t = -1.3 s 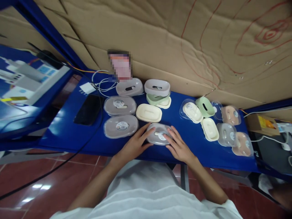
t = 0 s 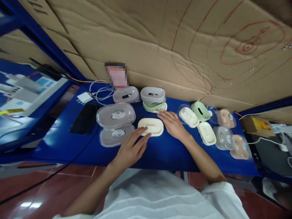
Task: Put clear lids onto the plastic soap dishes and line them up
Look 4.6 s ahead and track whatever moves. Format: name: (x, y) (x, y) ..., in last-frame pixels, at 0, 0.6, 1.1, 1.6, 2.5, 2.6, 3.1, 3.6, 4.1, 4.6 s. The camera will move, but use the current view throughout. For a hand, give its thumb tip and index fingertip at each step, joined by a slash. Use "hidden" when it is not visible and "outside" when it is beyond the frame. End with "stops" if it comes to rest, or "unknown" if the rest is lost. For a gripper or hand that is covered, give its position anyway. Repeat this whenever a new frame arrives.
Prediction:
green soap dish: (153, 106) (159, 109) (160, 130) (158, 131) stops
clear lid with sticker: hidden (162, 111) (162, 111) (162, 111) (161, 113) (162, 113) (161, 129) (158, 130) stops
left hand: (145, 141)/(153, 135) (152, 145)/(160, 141) (151, 144)/(158, 136) (150, 142)/(157, 134) (151, 142)/(155, 136) (152, 142)/(155, 136) (152, 141)/(148, 124) (151, 141)/(151, 127) stops
right hand: (165, 121)/(157, 115) (157, 118)/(157, 113) (158, 142)/(152, 140) (157, 144)/(150, 140) (166, 124)/(166, 111) (165, 122)/(164, 111) (167, 136)/(163, 126) (162, 143)/(158, 133) (164, 142)/(161, 133) (165, 143)/(161, 134)

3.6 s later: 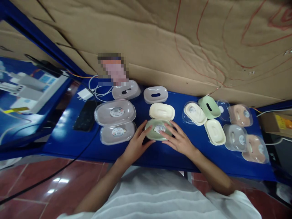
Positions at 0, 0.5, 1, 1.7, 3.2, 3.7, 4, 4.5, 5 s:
green soap dish: (159, 130) (158, 133) (159, 134) (162, 134) (160, 116) stops
clear lid with sticker: (159, 129) (159, 132) (160, 133) (162, 132) (161, 115) stops
gray soap dish: (156, 95) (156, 95) (156, 95) (156, 95) (163, 135) (155, 137) (156, 137) (161, 136) (160, 137)
cream soap dish tray: (162, 112) (162, 112) (162, 112) (171, 113) (148, 145) hidden hidden hidden hidden
clear lid with sticker: (192, 112) (192, 112) (192, 112) (192, 112) (192, 112) (192, 112) (193, 110) (186, 127) (164, 132)
cream soap dish tray: (196, 114) (196, 114) (196, 114) (196, 114) (196, 114) (196, 114) (196, 114) (193, 121) (193, 121)
left hand: (153, 140)/(152, 126) (154, 141)/(153, 128) (153, 141)/(153, 128) (150, 142)/(160, 136) (151, 148)/(154, 142) (149, 148)/(153, 143) (150, 150)/(153, 145) (154, 145)/(153, 130) (155, 147)/(151, 127)
right hand: (164, 142)/(159, 132) (166, 142)/(163, 132) (167, 142)/(162, 133) (176, 127)/(171, 119) (169, 145)/(163, 141) (160, 149)/(153, 145) (181, 126)/(181, 116) (189, 141)/(190, 129) (166, 148)/(164, 142)

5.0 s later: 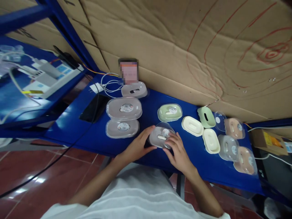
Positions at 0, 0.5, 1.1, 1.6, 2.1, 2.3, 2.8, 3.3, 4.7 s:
gray soap dish: (161, 137) (161, 137) (163, 127) (168, 119) stops
clear lid with sticker: (164, 134) (161, 136) (164, 126) (169, 118) stops
gray soap dish: (134, 91) (134, 91) (134, 91) (134, 91) (137, 90) (137, 90) (144, 87) (167, 140) (164, 140)
cream soap dish tray: (193, 126) (193, 126) (193, 126) (193, 126) (193, 126) (193, 126) (190, 126) (188, 128) (167, 151)
left hand: (155, 147)/(154, 126) (154, 146)/(157, 132) (154, 145)/(158, 132) (138, 109)/(140, 105) (145, 97)/(139, 92) (142, 96)/(137, 92) (147, 95)/(144, 92) (167, 155)/(168, 144) (160, 151)/(163, 146)
right hand: (165, 148)/(165, 142) (172, 150)/(159, 147) (169, 138)/(162, 130) (215, 122)/(216, 118) (212, 122)/(212, 120) (213, 121)/(213, 119) (183, 126)/(180, 123) (181, 132)/(178, 124) (174, 152)/(177, 139)

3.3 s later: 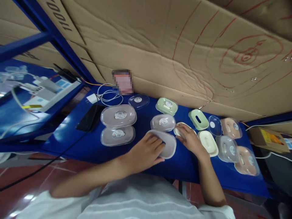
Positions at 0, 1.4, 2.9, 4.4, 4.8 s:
cream soap dish tray: (184, 131) (163, 156) hidden hidden hidden
clear lid with sticker: (139, 101) (139, 101) (141, 100) (150, 101) (167, 120)
left hand: (163, 160)/(163, 148) (156, 156)/(159, 151) (149, 108)/(149, 100) (152, 110)/(157, 94) (162, 128)/(174, 111)
right hand: (178, 136)/(174, 128) (170, 157)/(172, 143) (168, 158)/(166, 149) stops

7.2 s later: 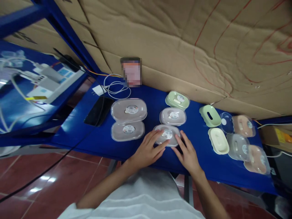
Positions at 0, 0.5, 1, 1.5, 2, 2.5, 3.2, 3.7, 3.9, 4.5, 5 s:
gray soap dish: (167, 136) (159, 129) (160, 129) (164, 129) (172, 121) (178, 117) stops
clear lid with sticker: (167, 134) (160, 127) (160, 127) (165, 127) (174, 118) (179, 115) stops
green soap dish: (210, 116) (211, 116) (192, 122) (183, 118) (191, 139) (173, 137) stops
cream soap dish tray: (219, 141) (219, 141) (219, 141) (219, 141) (219, 141) (217, 138) (172, 145) hidden hidden hidden hidden
clear lid with sticker: (227, 122) (227, 122) (227, 122) (227, 122) (227, 122) (227, 122) (227, 122) (225, 121) (214, 119) (198, 122) (200, 121)
left hand: (162, 147)/(169, 140) (159, 143)/(164, 136) (160, 145)/(164, 137) (163, 147)/(169, 139) (171, 143)/(180, 134) (167, 148)/(169, 146) (168, 150)/(171, 144) (164, 145)/(169, 144) (164, 143)/(168, 142) (164, 141)/(169, 141) (165, 141)/(167, 139)
right hand: (174, 147)/(176, 135) (193, 122)/(199, 110) (184, 129)/(182, 119) (182, 129)/(176, 119) (190, 153)/(189, 144) (211, 142)/(213, 135) (176, 152)/(174, 144) (212, 122)/(220, 117) (209, 122)/(209, 117) (195, 128)/(199, 118) (198, 127)/(199, 123)

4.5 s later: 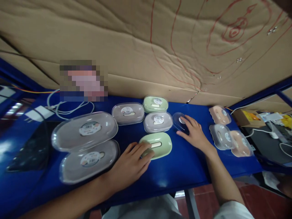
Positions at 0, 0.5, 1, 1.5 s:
clear lid with sticker: (182, 122) (183, 121) (178, 142) (158, 143)
left hand: (147, 157)/(154, 154) (148, 156)/(151, 152) (147, 156)/(148, 134) (147, 155)/(151, 139)
right hand: (179, 129)/(180, 117) (182, 127)/(181, 122) (176, 153)/(174, 133) (161, 159)/(154, 147)

